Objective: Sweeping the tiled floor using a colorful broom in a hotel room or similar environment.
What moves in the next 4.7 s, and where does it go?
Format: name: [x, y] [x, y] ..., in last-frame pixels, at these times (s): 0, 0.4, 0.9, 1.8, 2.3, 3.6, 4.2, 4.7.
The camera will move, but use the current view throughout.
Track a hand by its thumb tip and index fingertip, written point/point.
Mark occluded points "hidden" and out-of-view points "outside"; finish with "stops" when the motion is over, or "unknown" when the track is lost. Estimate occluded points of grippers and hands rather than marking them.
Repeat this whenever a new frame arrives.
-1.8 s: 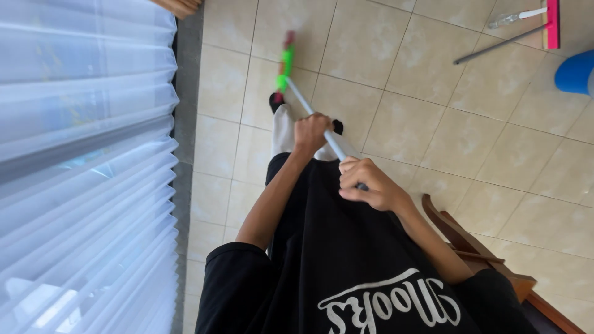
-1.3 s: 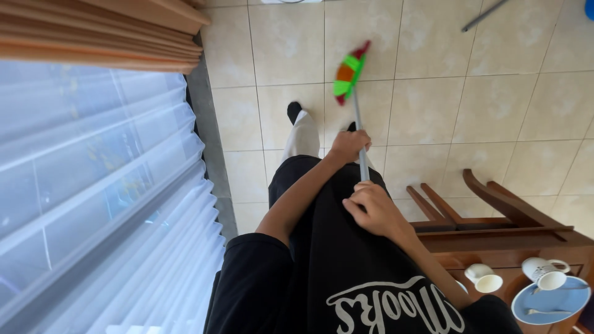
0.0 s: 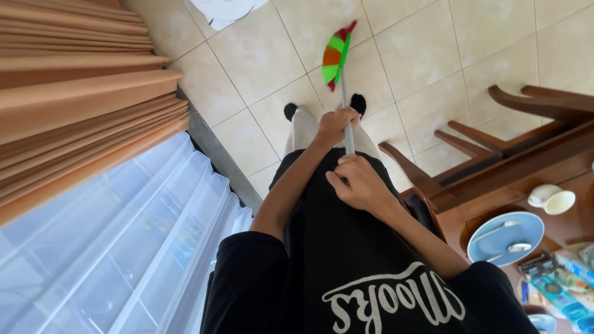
green and red broom with gray handle: [343, 91] [301, 105] [330, 103] [542, 98] [518, 110] [511, 129] [445, 139] [470, 164]
left hand: [359, 118]/[350, 122] [321, 129]/[321, 131] [340, 131]/[341, 131] [532, 128]/[518, 121] [580, 115]/[569, 102] [557, 99]/[572, 79] [449, 150]/[453, 134] [465, 172]/[477, 156]
right hand: [328, 175]/[344, 184] [341, 215]/[367, 203] [369, 176]/[382, 185] [516, 105]/[523, 84] [455, 103]/[452, 103] [482, 78]/[459, 88] [423, 102]/[409, 102] [441, 118]/[422, 125]

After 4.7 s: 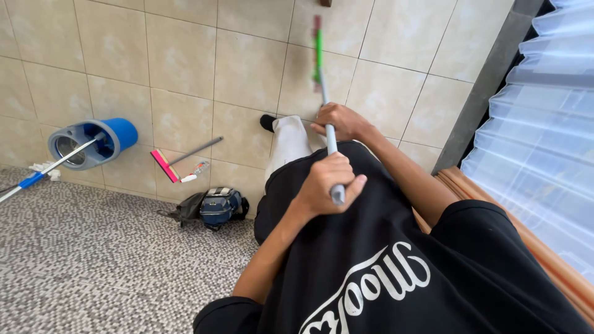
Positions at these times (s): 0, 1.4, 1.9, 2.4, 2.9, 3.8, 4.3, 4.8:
green and red broom with gray handle: [324, 93] [210, 61] [244, 1] [171, 30] outside [74, 40] [64, 70] outside
left hand: [362, 175]/[346, 184] [185, 129]/[183, 137] [221, 57]/[224, 63] [196, 11]/[199, 37] [143, 38]/[153, 58] [28, 94]/[37, 114] [42, 85]/[48, 106] [47, 58]/[61, 68]
right hand: [312, 128]/[327, 129] [234, 100]/[244, 98] [265, 38]/[272, 35] [220, 61]/[229, 56] [224, 45]/[238, 42] [131, 79]/[143, 77] [128, 102]/[141, 98] [154, 46]/[163, 38]

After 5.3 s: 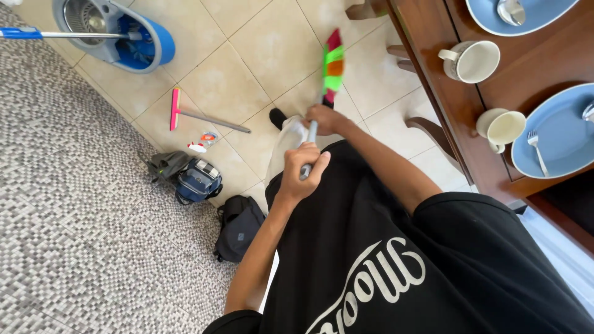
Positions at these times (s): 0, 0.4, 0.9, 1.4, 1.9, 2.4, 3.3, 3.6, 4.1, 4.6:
green and red broom with gray handle: [324, 98] [269, 87] [328, 105] [237, 69] [340, 164] [295, 138] [365, 259] [353, 226] [372, 231] [331, 194]
left hand: [325, 151]/[315, 166] [331, 187]/[310, 199] [288, 155]/[280, 163] [259, 192]/[235, 192] [276, 175]/[270, 177] [278, 237]/[261, 235] [347, 292]/[339, 287] [349, 306]/[335, 304] [341, 279]/[329, 277] [330, 277]/[314, 276]
right hand: [302, 123]/[315, 126] [266, 113]/[282, 121] [302, 121]/[310, 130] [230, 93]/[239, 109] [300, 144]/[301, 157] [258, 127]/[261, 139] [337, 226]/[332, 233] [323, 200]/[320, 208] [334, 201]/[331, 210] [301, 174]/[301, 183]

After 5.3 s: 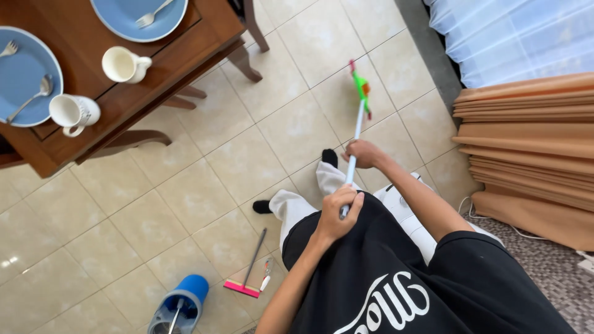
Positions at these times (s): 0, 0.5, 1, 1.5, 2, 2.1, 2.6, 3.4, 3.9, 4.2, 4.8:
green and red broom with gray handle: [358, 128] [330, 147] [352, 126] [379, 107] [337, 131] [358, 113] [387, 78] [383, 48] [369, 35] [333, 29] outside
left hand: [361, 192]/[356, 199] [374, 178]/[371, 194] [382, 183]/[380, 200] [395, 144]/[392, 156] [421, 153]/[412, 172] [411, 153]/[404, 172] [404, 119]/[402, 129] [424, 86]/[416, 99] [444, 30]/[433, 53] [457, 9]/[441, 35] outside/[396, 12]
right hand: [343, 156]/[355, 159] [324, 174]/[332, 175] [333, 162]/[346, 164] [358, 135]/[366, 139] [328, 160]/[340, 163] [341, 148]/[351, 153] [364, 109]/[367, 113] [364, 90]/[364, 91] [364, 82]/[366, 86] [345, 60]/[348, 67] [371, 20]/[376, 22]

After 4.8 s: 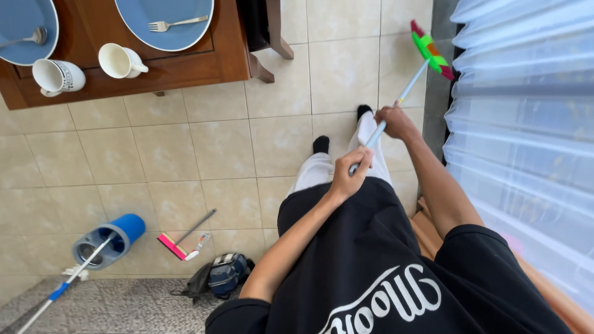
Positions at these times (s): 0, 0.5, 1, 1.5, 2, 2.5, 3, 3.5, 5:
green and red broom with gray handle: [405, 94] [324, 136] [390, 79] [357, 104] [369, 100] [399, 12] [337, 64] outside outside
left hand: [370, 158]/[369, 166] [406, 156]/[400, 175] [447, 120]/[441, 138] [448, 118]/[442, 138] [466, 113]/[459, 134] [438, 69]/[432, 86] [473, 31]/[462, 62] [469, 8]/[458, 31] outside
right hand: [377, 118]/[379, 121] [330, 154]/[335, 156] [381, 104]/[384, 104] [360, 123]/[359, 125] [377, 123]/[376, 123] [394, 58]/[396, 59] [356, 88]/[356, 85] [391, 39]/[391, 38] outside

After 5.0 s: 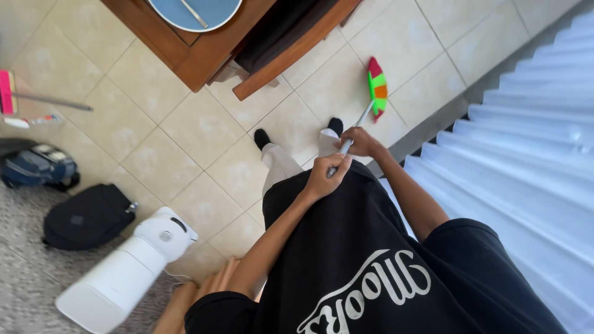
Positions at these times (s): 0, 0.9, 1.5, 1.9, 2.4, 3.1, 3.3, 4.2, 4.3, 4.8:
green and red broom with gray handle: [362, 119] [316, 111] [299, 127] [304, 123] [279, 183] [260, 206] [251, 219] [193, 260] [188, 280] [183, 293]
left hand: [350, 160]/[343, 169] [342, 168]/[343, 182] [338, 185]/[339, 192] [325, 198]/[325, 208] [295, 234]/[294, 245] [266, 272]/[264, 280] [263, 272]/[264, 280] [216, 241]/[206, 236] [220, 241]/[214, 235] [210, 249]/[214, 250]
right hand: [336, 146]/[345, 146] [322, 139]/[327, 137] [317, 162]/[320, 155] [308, 153]/[311, 151] [286, 198]/[293, 195] [276, 213]/[277, 212] [272, 219]/[271, 218] [181, 287]/[191, 282] [165, 316]/[174, 308] [166, 331]/[168, 315]

